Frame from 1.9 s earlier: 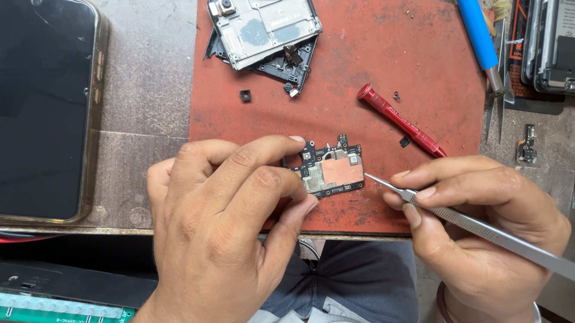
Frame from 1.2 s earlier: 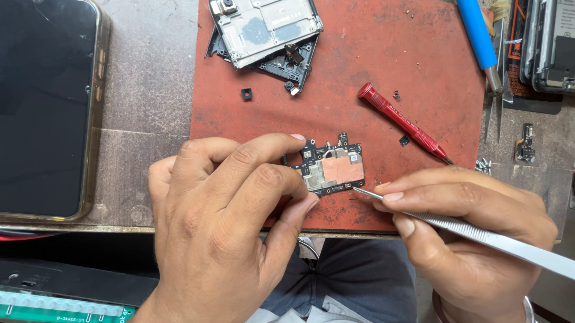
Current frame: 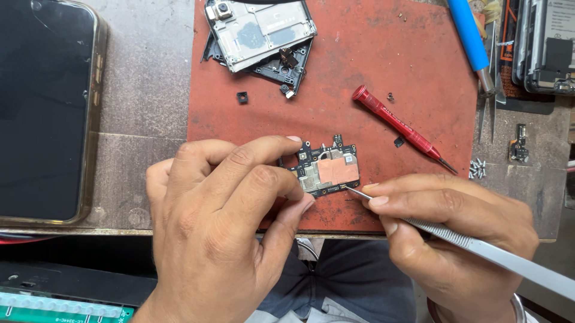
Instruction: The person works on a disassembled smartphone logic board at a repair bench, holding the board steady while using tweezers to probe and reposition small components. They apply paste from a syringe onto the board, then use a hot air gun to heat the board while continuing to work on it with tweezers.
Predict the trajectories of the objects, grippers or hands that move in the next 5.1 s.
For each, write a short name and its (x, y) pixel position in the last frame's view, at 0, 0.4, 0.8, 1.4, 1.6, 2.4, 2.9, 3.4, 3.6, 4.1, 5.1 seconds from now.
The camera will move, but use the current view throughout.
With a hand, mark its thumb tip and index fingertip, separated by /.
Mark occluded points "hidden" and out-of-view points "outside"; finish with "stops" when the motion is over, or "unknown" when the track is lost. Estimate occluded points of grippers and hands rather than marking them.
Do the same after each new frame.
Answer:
silver metal tweezers: (476, 247) (475, 246) (476, 235) (476, 198) (476, 176) (480, 176) (477, 184) (472, 135) (469, 131) (463, 123) (472, 157)
right hand: (397, 212)/(385, 194) (402, 217)/(388, 192) (394, 203)/(392, 185) (403, 198)/(416, 186) (405, 185)/(413, 173) (413, 185)/(424, 167) (406, 186)/(418, 173) (399, 167)/(402, 154) (400, 166)/(401, 153) (399, 162)/(400, 146) (408, 178)/(412, 162)

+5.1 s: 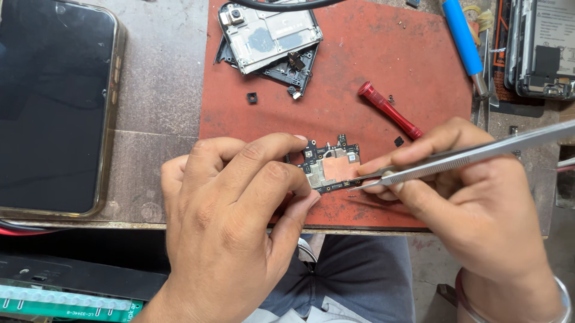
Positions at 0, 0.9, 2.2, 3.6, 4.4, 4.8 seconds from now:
smartphone logic board: (328, 168) (328, 168) (323, 160) (319, 146) stops
silver metal tweezers: (467, 157) (458, 121) (418, 129) (410, 206) (407, 206) (405, 215)
left hand: (309, 197)/(298, 191) (310, 198)/(299, 192) (305, 184)/(294, 178) (315, 181)/(288, 164) stops
right hand: (406, 177)/(411, 162) (399, 161)/(397, 151) (371, 155)/(377, 136) (373, 184)/(386, 177) (368, 183)/(382, 177) (365, 193)/(378, 189)

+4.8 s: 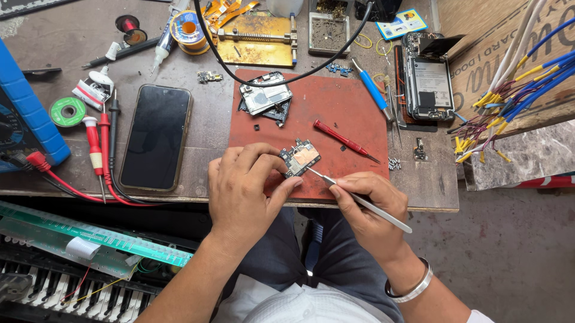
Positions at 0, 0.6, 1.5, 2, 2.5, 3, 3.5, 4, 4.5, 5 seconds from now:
silver metal tweezers: (361, 200) (378, 193) (405, 185) (406, 179) (425, 181) (390, 190) (391, 213) (393, 217) (399, 195) (402, 194)
left hand: (300, 181)/(282, 171) (294, 178)/(282, 169) (288, 175)/(280, 166) (291, 176)/(281, 167) (291, 177)/(282, 165) (289, 176)/(281, 157) (291, 181)/(283, 162) stops
right hand: (334, 188)/(341, 184) (356, 183)/(362, 180) (382, 177)/(375, 166) (387, 163)/(368, 158) (417, 169)/(382, 157) (389, 179)/(360, 172) (351, 197)/(356, 187) (350, 203)/(353, 193) (357, 181)/(363, 176) (369, 180)/(373, 170)

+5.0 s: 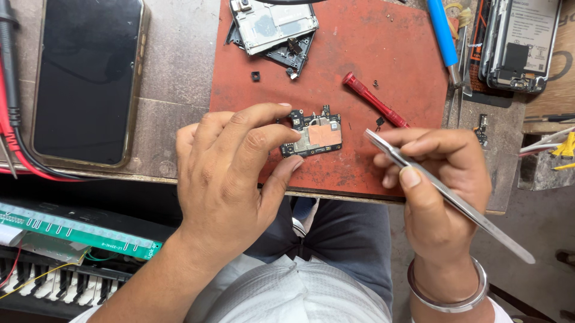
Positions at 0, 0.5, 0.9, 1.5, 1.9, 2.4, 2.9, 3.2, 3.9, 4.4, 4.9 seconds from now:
silver metal tweezers: (447, 195) (395, 212) (395, 211) (393, 212) (391, 213) (389, 211) (392, 211) (390, 212) (389, 213) (395, 214) (459, 195)
left hand: (300, 159)/(292, 134) (302, 159)/(293, 134) (301, 159)/(292, 134) (302, 159)/(292, 135) (304, 158)/(293, 135) (304, 159)/(293, 136) (304, 159)/(294, 136) (302, 158)/(294, 136) (302, 157)/(293, 138) (301, 159)/(292, 137) (291, 151)/(287, 125)
right hand: (404, 167)/(410, 153) (349, 180)/(357, 171) (347, 179)/(354, 169) (348, 177)/(355, 168) (347, 178)/(353, 170) (345, 177)/(352, 169) (346, 177)/(352, 169) (346, 177)/(352, 169) (346, 178)/(352, 171) (351, 179)/(357, 172) (413, 165)/(428, 150)

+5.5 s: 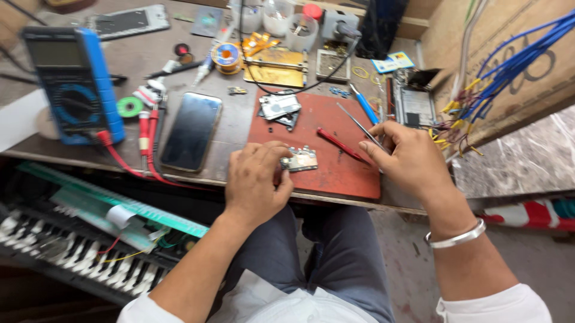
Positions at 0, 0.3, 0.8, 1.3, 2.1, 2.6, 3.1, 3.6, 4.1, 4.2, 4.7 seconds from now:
silver metal tweezers: (364, 130) (338, 123) stops
paste syringe with blue label: (212, 56) (212, 56) (212, 56) (216, 42) (294, 141) (364, 148) (379, 157) (373, 163) stops
left hand: (286, 175)/(288, 154) (286, 174)/(289, 154) (207, 61)/(201, 49) (205, 61)/(199, 37) (278, 180)/(256, 157) (304, 172)/(293, 142) (292, 179)/(288, 141) (291, 180)/(290, 148) (292, 181)/(291, 153) stops
right hand: (364, 146)/(373, 141) (351, 134)/(359, 128) (329, 165)/(331, 160) (326, 170)/(327, 166) (315, 182)/(352, 119) (363, 158)/(433, 118) (374, 161)/(450, 140) (368, 170)/(441, 150) (367, 170)/(436, 152) stops

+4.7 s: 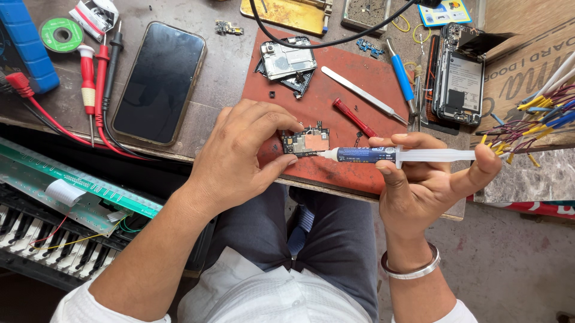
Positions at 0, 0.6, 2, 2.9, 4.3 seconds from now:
paste syringe with blue label: (394, 155) (394, 157) (398, 157) (395, 157) (340, 85)
right hand: (383, 160)/(474, 153) (384, 161)/(474, 155) (387, 160)/(479, 159) (384, 162)/(478, 154) (353, 79)/(337, 68)

